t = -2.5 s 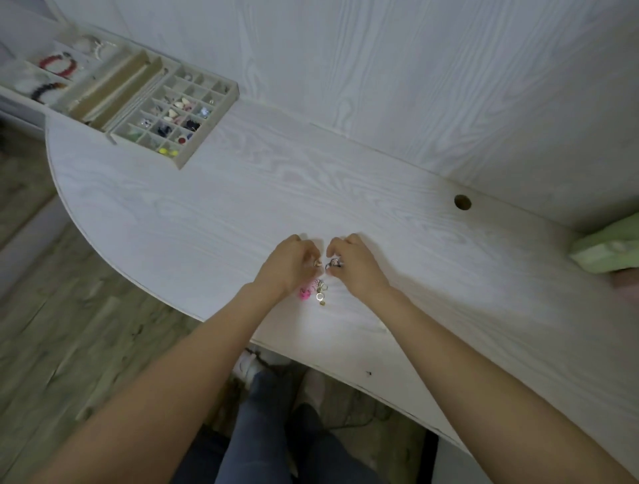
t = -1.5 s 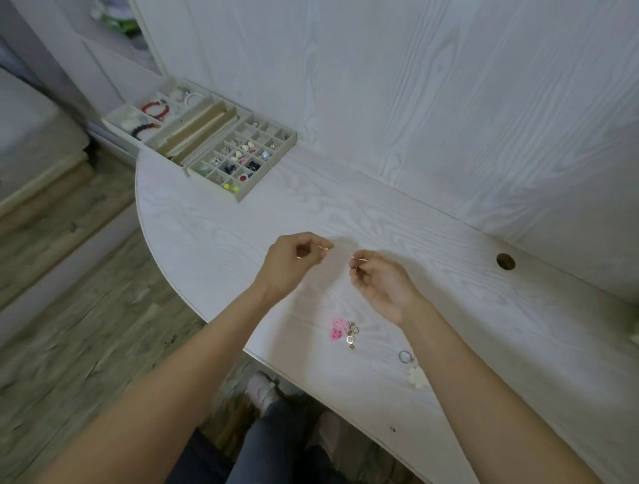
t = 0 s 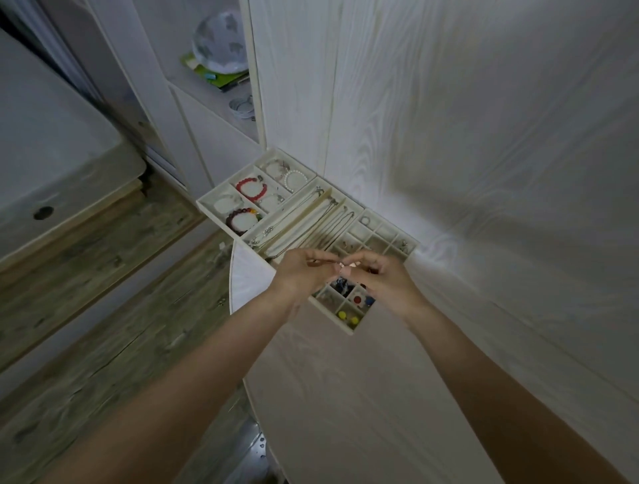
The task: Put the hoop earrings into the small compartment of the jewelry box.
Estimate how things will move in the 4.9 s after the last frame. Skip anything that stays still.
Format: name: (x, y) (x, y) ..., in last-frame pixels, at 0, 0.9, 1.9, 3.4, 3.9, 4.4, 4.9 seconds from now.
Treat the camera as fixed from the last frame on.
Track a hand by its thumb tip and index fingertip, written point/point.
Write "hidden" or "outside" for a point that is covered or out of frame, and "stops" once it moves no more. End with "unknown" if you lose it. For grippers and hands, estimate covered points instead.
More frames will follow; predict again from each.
left hand: (341, 266)/(341, 258) (338, 271)/(336, 267) (307, 261)/(313, 259) (313, 259)/(314, 258) (313, 260)/(313, 259) (317, 256)/(313, 260) (319, 255)/(315, 259)
right hand: (341, 267)/(338, 266) (335, 269)/(337, 268) (344, 256)/(344, 256) (346, 254)/(343, 252) (350, 252)/(347, 255) (355, 254)/(349, 257) (349, 260)/(333, 254)

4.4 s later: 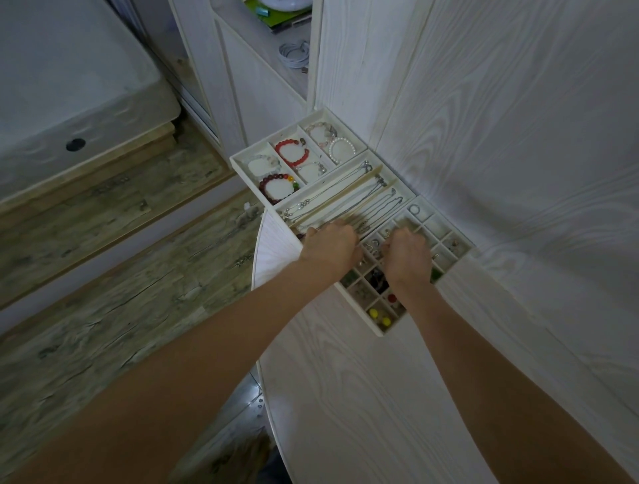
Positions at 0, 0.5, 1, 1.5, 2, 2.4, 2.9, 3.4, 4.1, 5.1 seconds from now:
small silver ring: hidden hidden hidden (392, 250) (393, 245) (394, 247) (416, 243) (423, 225) (403, 217) hidden
left hand: (357, 244)/(351, 247) (360, 243)/(354, 245) (362, 242)/(349, 250) (375, 241)/(388, 237) (391, 246)/(399, 243) (392, 247)/(400, 245) (403, 241)/(413, 237) (411, 237)/(419, 230) (352, 226)/(378, 214) (355, 225)/(382, 212)
right hand: (399, 248)/(392, 250) (392, 253)/(374, 242) (397, 257)/(380, 243) (394, 257)/(383, 233) (397, 252)/(383, 236) (402, 249)/(393, 242) (420, 247)/(416, 250) (424, 227)/(426, 233) (417, 216)/(407, 221) (419, 219)/(409, 226)

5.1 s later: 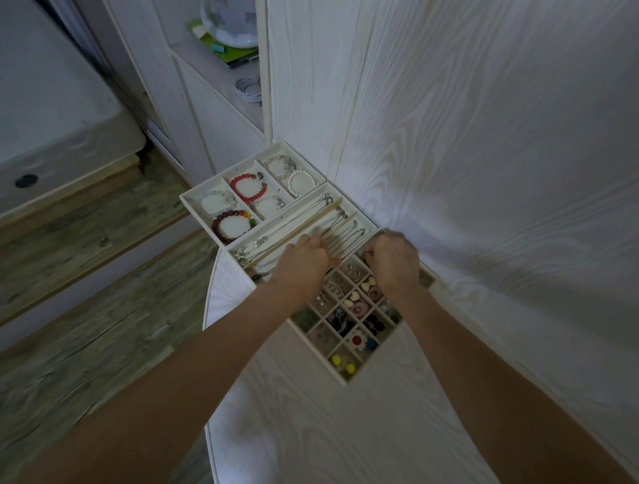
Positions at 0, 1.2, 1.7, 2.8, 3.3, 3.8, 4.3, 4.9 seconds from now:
left hand: (313, 263)/(341, 247) (314, 265)/(341, 249) (317, 267)/(341, 252) (362, 253)/(365, 258) (374, 273)/(377, 271) (345, 269)/(351, 263) (328, 270)/(339, 249) (327, 270)/(336, 252)
right hand: (381, 251)/(371, 260) (394, 248)/(375, 241) (382, 263)/(372, 250) (366, 264)/(367, 252) (378, 269)/(373, 263) (387, 255)/(387, 249) (378, 252)/(375, 240) (375, 252)/(370, 247)

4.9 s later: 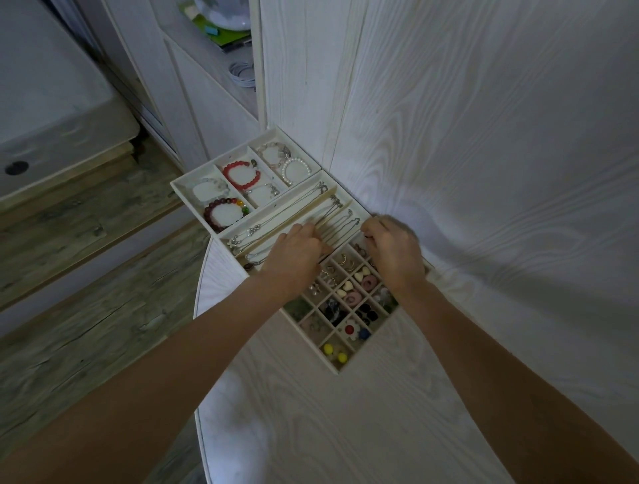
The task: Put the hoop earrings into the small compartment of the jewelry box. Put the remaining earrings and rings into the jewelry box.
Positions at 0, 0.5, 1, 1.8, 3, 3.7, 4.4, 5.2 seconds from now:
left hand: (320, 260)/(330, 241) (320, 260)/(332, 241) (319, 258)/(332, 240) (318, 256)/(332, 241) (317, 256)/(331, 241) (313, 287)/(318, 273) outside outside
right hand: (370, 242)/(364, 236) (375, 240)/(369, 238) (381, 243)/(370, 243) (381, 242)/(375, 243) (375, 251)/(372, 253) (402, 286)/(393, 275) outside outside

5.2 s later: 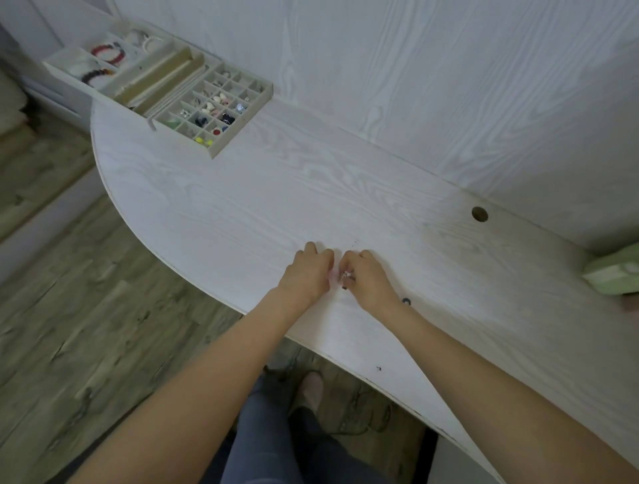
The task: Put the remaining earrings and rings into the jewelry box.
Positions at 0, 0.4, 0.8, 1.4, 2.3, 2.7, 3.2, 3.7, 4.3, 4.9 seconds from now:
pink heart earring: (326, 276) (327, 272) (320, 267) (311, 203) (203, 49) (240, 66) (240, 69) (240, 72) hidden hidden
pink heart earring: hidden hidden (326, 262) (317, 195) (247, 37) (259, 45) (264, 60) (266, 62) (266, 65) (271, 73)
left hand: (321, 277)/(325, 263) (325, 270)/(322, 260) (323, 265)/(317, 257) (316, 200)/(308, 197) (198, 44)/(201, 45) (233, 61)/(240, 65) (240, 70)/(245, 75) (230, 58)/(235, 61) (242, 73)/(244, 76) (247, 75)/(239, 77)
right hand: (349, 278)/(342, 274) (345, 264)/(340, 257) (327, 263)/(325, 264) (315, 204)/(322, 199) (243, 43)/(240, 31) (255, 51)/(252, 41) (261, 65)/(257, 57) (263, 66)/(259, 58) (264, 69)/(260, 63) (268, 76)/(266, 70)

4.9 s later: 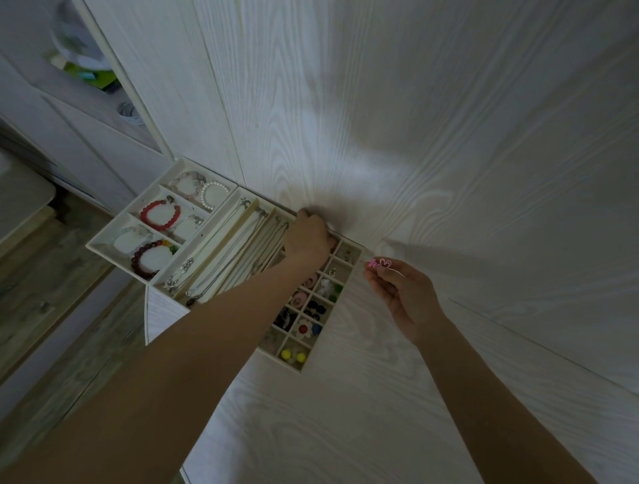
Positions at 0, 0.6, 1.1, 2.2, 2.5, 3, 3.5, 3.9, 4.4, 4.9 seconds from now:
pink heart earring: (379, 263) (375, 263) (378, 269) (345, 248) (335, 239) (331, 240) (326, 242) (328, 235) (327, 241) (329, 244)
left hand: (330, 234)/(317, 231) (331, 243)/(333, 239) (328, 241)/(328, 242) (338, 245)/(340, 244) (332, 235)/(332, 235) (330, 234)/(332, 234) (322, 249)/(323, 239) (310, 225)/(318, 222) (314, 235)/(321, 227) (297, 258)/(311, 246)
right hand: (376, 269)/(373, 261) (372, 268)/(368, 260) (375, 274)/(371, 265) (338, 250)/(334, 245) (335, 241)/(330, 242) (327, 241)/(330, 233) (323, 243)/(331, 240) (334, 236)/(329, 236) (337, 236)/(336, 239) (347, 245)/(340, 241)

